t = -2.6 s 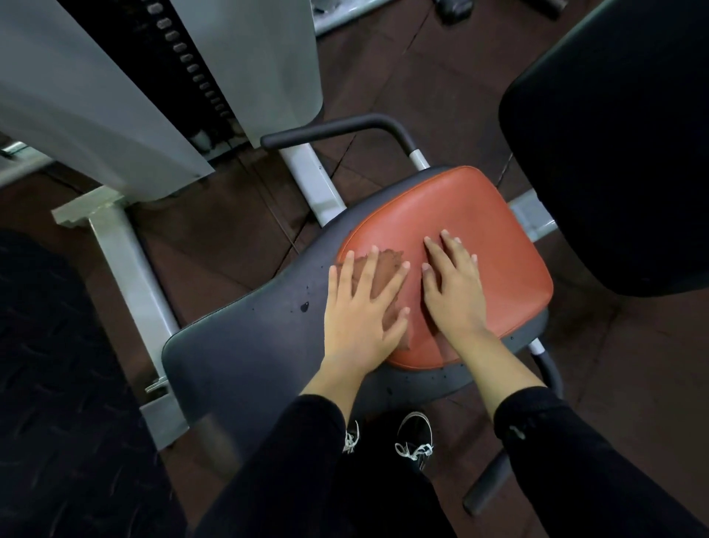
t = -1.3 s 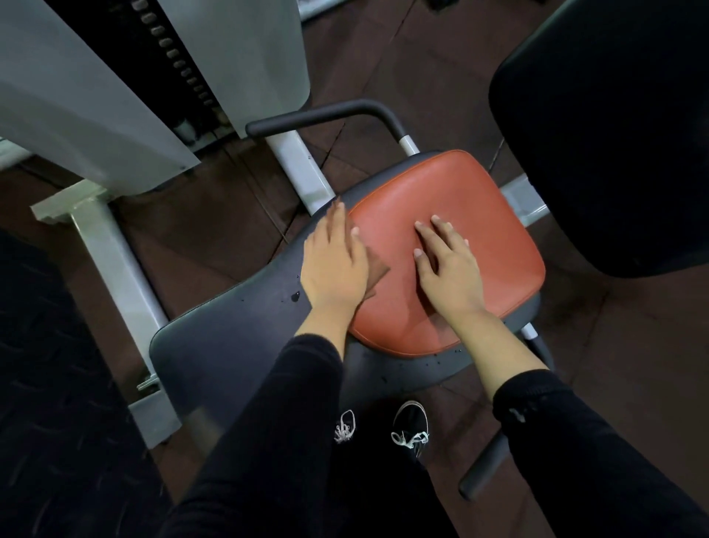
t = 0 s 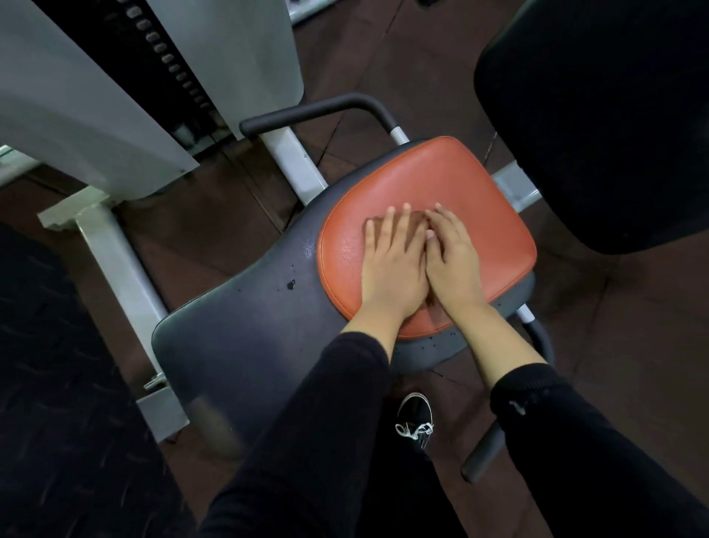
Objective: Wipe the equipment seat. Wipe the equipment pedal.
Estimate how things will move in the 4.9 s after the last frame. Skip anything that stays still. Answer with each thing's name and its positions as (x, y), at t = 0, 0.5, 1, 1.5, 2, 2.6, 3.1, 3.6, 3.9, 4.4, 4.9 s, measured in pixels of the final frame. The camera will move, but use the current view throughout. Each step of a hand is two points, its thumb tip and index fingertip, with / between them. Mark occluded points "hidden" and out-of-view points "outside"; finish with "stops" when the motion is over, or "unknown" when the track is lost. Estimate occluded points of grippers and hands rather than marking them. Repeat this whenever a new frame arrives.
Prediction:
brown cleaning cloth: (399, 246) (405, 253) (390, 280) (437, 364) outside outside hidden outside hidden hidden hidden
left hand: (424, 246)/(419, 216) (352, 255)/(341, 224) (351, 283)/(342, 257) (380, 385)/(356, 336) outside unknown
right hand: (432, 231)/(429, 208) (389, 246)/(395, 211) (394, 283)/(381, 245) (437, 353)/(410, 294) outside outside unknown

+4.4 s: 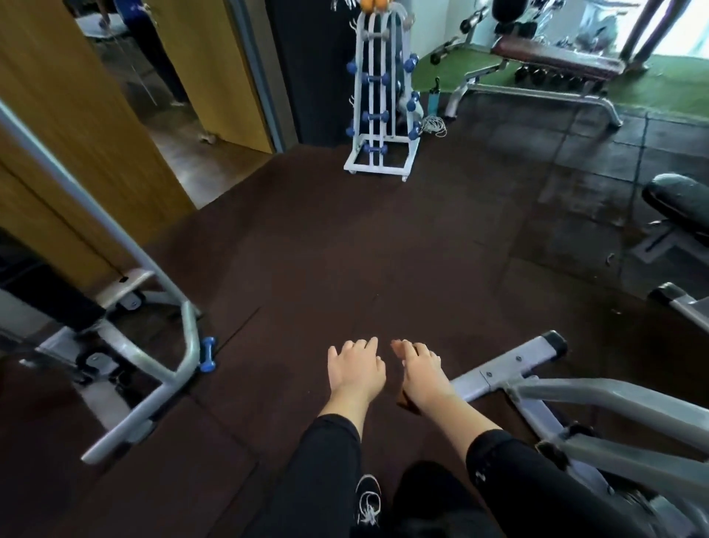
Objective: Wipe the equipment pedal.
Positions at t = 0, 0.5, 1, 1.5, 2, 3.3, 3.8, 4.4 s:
brown cleaning cloth: (408, 374) (431, 253) (476, 185) (525, 155) (629, 147) outside outside outside
left hand: (377, 354)/(374, 335) (416, 232)/(417, 224) (468, 163)/(472, 158) (523, 130)/(531, 130) (629, 122)/(638, 123) outside (700, 205)/outside (701, 204)/outside
right hand: (411, 368)/(399, 341) (432, 252)/(434, 232) (475, 183)/(485, 171) (522, 153)/(538, 149) (633, 142)/(651, 142) outside outside outside

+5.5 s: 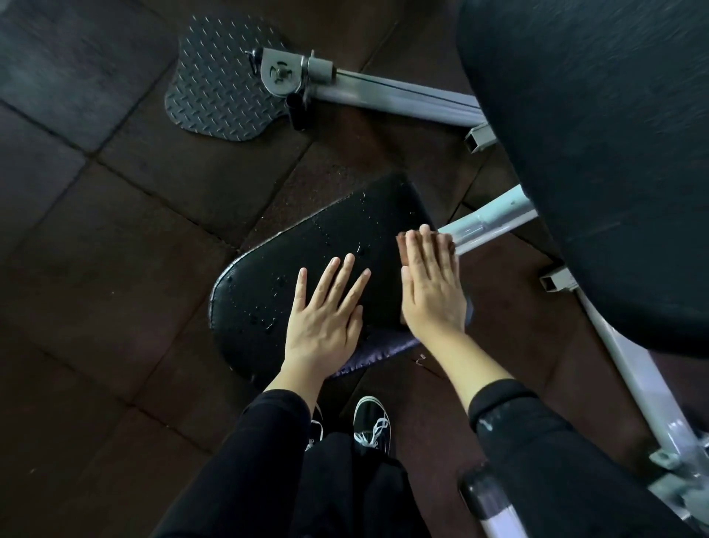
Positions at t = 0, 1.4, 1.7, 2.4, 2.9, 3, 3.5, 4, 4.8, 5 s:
brown cleaning cloth: (423, 266) (410, 210) (379, 221) (364, 211) (416, 250) (408, 268) (367, 292) (373, 325) (328, 330) (338, 343)
left hand: (357, 308)/(361, 269) (324, 269)/(303, 232) (325, 270)/(304, 232) (325, 268)/(304, 231) (324, 271)/(304, 235) (318, 284)/(303, 247) (282, 312)/(270, 273) stops
right hand: (408, 269)/(416, 235) (406, 205)/(401, 180) (355, 238)/(346, 208) (343, 227)/(335, 199) (403, 251)/(410, 219) (386, 282)/(391, 248) (343, 310)/(346, 271) (373, 355)/(349, 321) (323, 364)/(298, 329) (336, 377)/(318, 344)

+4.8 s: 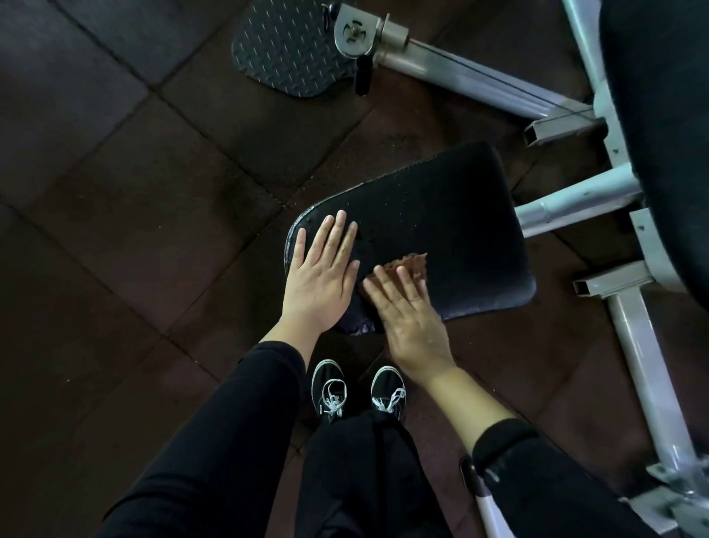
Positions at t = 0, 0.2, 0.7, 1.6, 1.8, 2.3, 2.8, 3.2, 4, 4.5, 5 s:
brown cleaning cloth: (399, 283) (406, 297) (403, 275) (417, 196) (373, 205) (397, 208) (387, 192) (346, 208) (325, 209) (344, 204) (308, 251)
left hand: (354, 260)/(347, 223) (355, 260)/(348, 222) (354, 259)/(347, 222) (348, 257)/(334, 220) (348, 257)/(335, 221) (348, 258)/(335, 221) (344, 254)/(329, 217) (342, 220)/(325, 189) (345, 211)/(339, 175) (363, 231)/(366, 198) (340, 282)/(332, 247)
right hand: (388, 314)/(371, 278) (399, 329)/(387, 295) (388, 303)/(382, 268) (401, 204)/(399, 174) (356, 215)/(351, 187) (380, 222)/(377, 193) (367, 188)/(375, 158) (392, 192)/(387, 163) (399, 207)/(397, 179) stops

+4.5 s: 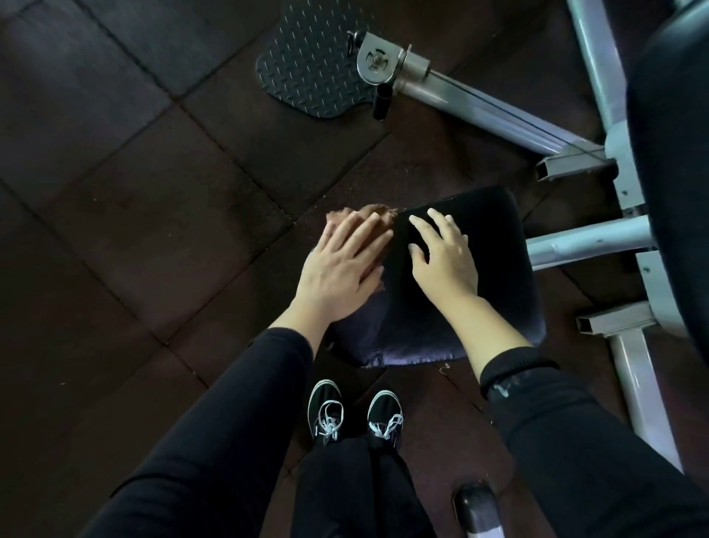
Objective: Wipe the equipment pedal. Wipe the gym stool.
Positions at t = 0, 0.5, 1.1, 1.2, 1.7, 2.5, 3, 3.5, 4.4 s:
brown cleaning cloth: (361, 238) (322, 283) (356, 316) (355, 315) (367, 328) (366, 312) (402, 317) (394, 312) outside
left hand: (378, 267)/(383, 234) (353, 317)/(346, 280) (337, 304)/(329, 265) (324, 298)/(319, 262) (311, 295)/(314, 261) (311, 291)/(314, 257) (339, 298)/(322, 264) (357, 304)/(343, 267) outside
right hand: (416, 244)/(415, 215) (416, 245)/(415, 216) (365, 305)/(364, 274) (354, 308)/(364, 271) (364, 357)/(351, 315) (354, 333)/(351, 295) (396, 325)/(389, 288) (391, 297)/(387, 260) outside/(75, 440)

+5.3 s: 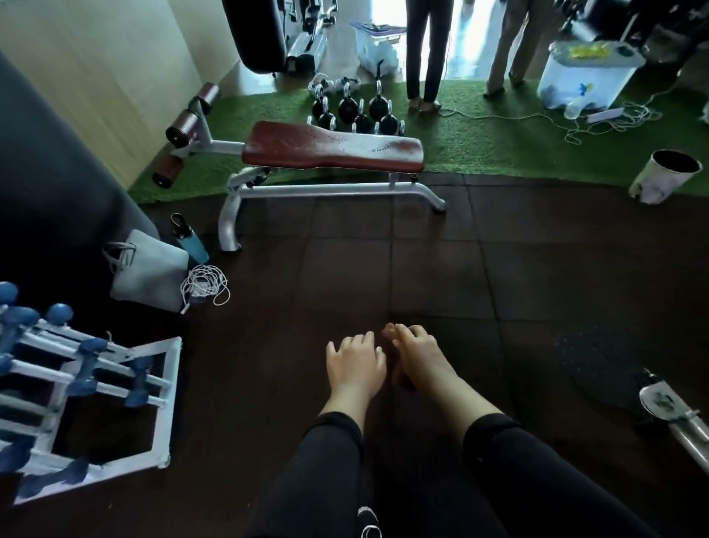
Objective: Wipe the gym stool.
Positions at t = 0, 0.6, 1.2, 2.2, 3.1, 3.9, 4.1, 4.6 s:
brown cleaning cloth: (398, 353) (379, 212) (353, 144) (390, 135) (395, 156) (398, 158) (413, 159) (408, 157)
left hand: (379, 346)/(369, 331) (362, 214)/(354, 213) (335, 137)/(333, 139) (370, 123)/(370, 123) (389, 151)/(392, 145) stops
right hand: (396, 337)/(393, 325) (378, 209)/(378, 207) (355, 145)/(355, 141) (391, 132)/(394, 129) (390, 154)/(392, 150) (394, 154)/(397, 150) (412, 154)/(414, 149) (405, 153)/(408, 147)

